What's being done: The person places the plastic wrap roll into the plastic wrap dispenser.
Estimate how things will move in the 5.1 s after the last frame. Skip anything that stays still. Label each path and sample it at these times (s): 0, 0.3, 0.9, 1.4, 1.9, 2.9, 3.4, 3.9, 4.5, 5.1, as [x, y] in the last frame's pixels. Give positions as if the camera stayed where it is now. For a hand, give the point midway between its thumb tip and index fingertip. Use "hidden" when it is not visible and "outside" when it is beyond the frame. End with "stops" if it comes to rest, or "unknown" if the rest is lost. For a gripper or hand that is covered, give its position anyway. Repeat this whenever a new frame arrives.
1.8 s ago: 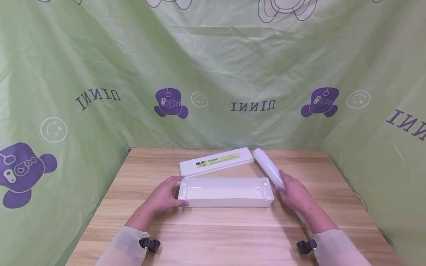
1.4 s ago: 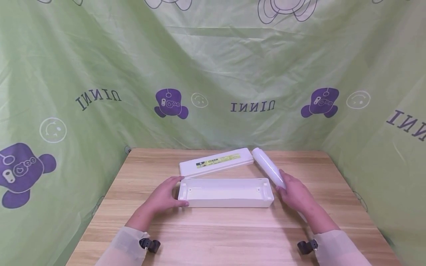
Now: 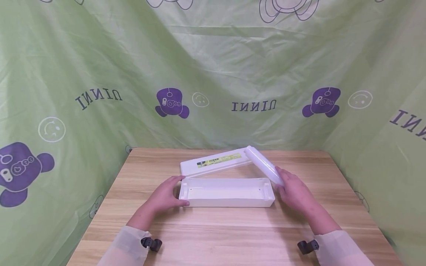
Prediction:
white plastic wrap roll: [279, 180] [278, 180] [276, 180] [275, 180] [274, 180] [270, 180] [267, 179] [264, 180] [262, 182] [259, 183]
right hand: [278, 176] [277, 176] [275, 177] [272, 177] [270, 178] [265, 179] [263, 179] [261, 180] [259, 181] [255, 183]

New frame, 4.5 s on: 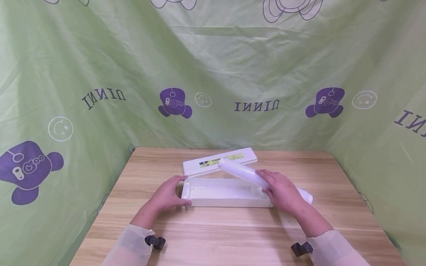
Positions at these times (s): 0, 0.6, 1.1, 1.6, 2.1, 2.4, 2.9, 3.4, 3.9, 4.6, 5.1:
white plastic wrap roll: [264, 182] [261, 183] [259, 183] [256, 184] [252, 184] [250, 185] [248, 185] [245, 187] [243, 187] [239, 187] [236, 187]
right hand: [261, 181] [257, 183] [255, 184] [252, 186] [248, 186] [247, 187] [245, 188] [242, 188] [240, 189] [236, 190] [234, 190]

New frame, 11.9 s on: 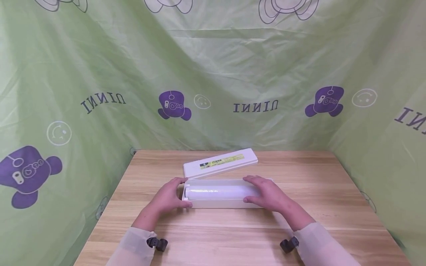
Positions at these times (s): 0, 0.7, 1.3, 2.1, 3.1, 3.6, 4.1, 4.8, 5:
right hand: [244, 190] [249, 191] [254, 190] [259, 190] [266, 190] [268, 191] stops

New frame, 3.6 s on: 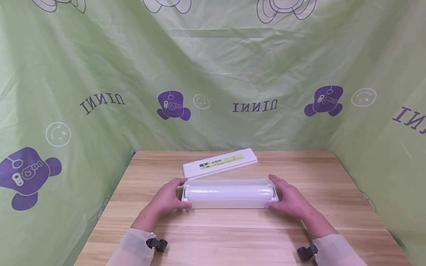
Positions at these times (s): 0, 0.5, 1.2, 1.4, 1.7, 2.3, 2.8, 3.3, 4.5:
left hand: [189, 193] [189, 193] [189, 193] [190, 192] [192, 189] [189, 180] [188, 176] [187, 172] [184, 171]

